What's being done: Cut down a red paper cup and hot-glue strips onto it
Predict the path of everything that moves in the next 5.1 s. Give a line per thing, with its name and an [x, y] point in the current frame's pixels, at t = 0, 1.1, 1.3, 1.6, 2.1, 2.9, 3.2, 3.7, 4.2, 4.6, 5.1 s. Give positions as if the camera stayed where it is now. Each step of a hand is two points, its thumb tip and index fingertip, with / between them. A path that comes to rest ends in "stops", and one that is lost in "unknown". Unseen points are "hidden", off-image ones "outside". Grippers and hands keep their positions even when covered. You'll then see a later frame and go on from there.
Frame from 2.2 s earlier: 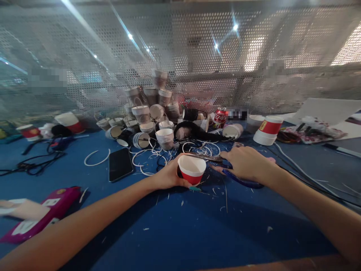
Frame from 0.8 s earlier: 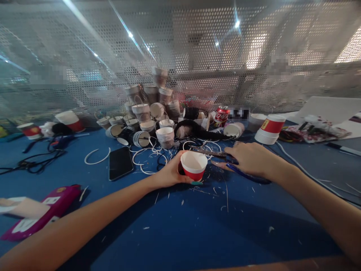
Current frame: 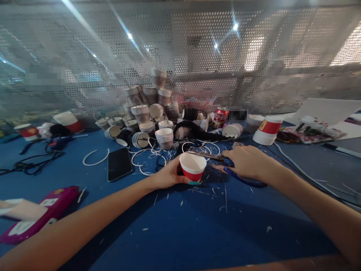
right hand: [216, 164]/[226, 160] [217, 163]/[225, 157] [219, 160]/[227, 155] [219, 161]/[227, 157] [218, 163]/[226, 155] [219, 161]/[225, 154] stops

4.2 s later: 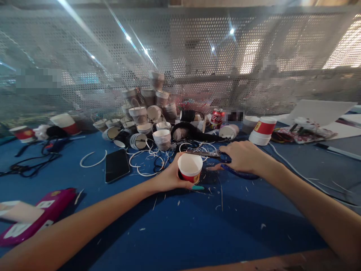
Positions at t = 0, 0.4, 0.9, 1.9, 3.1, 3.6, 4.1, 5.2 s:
right hand: [217, 163]/[224, 154] [220, 162]/[225, 156] [217, 163]/[225, 158] [219, 163]/[225, 159] [216, 164]/[226, 161] [220, 163]/[227, 157] [218, 165]/[225, 159] [219, 163]/[225, 160]

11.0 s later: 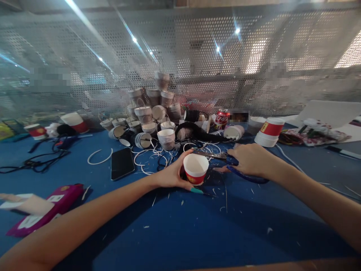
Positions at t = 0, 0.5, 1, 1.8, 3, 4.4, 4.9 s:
left hand: [195, 190]/[197, 150] [198, 185]/[199, 156] [199, 184]/[199, 157] [198, 182]/[202, 157] [200, 184]/[204, 161] [201, 184]/[206, 160] [201, 185]/[203, 159]

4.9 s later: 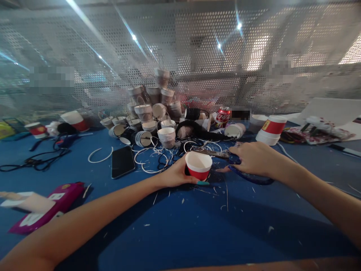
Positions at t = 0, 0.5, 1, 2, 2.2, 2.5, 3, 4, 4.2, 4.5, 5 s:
left hand: [202, 184]/[204, 158] [199, 183]/[203, 156] [200, 186]/[200, 150] [199, 183]/[202, 156] [200, 187]/[203, 155] [199, 184]/[203, 154] [201, 184]/[206, 160] [202, 186]/[206, 160] [201, 185]/[207, 160] [200, 184]/[206, 156] [202, 185]/[209, 161]

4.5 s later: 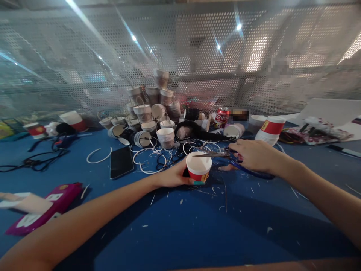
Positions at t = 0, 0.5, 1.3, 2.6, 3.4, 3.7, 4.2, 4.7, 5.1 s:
right hand: [228, 160]/[232, 152] [226, 163]/[231, 156] [223, 167]/[230, 158] [226, 169]/[232, 155] [224, 167]/[231, 156] [227, 168]/[233, 156] [222, 168]/[235, 161] [224, 169]/[235, 157] [225, 168]/[235, 160]

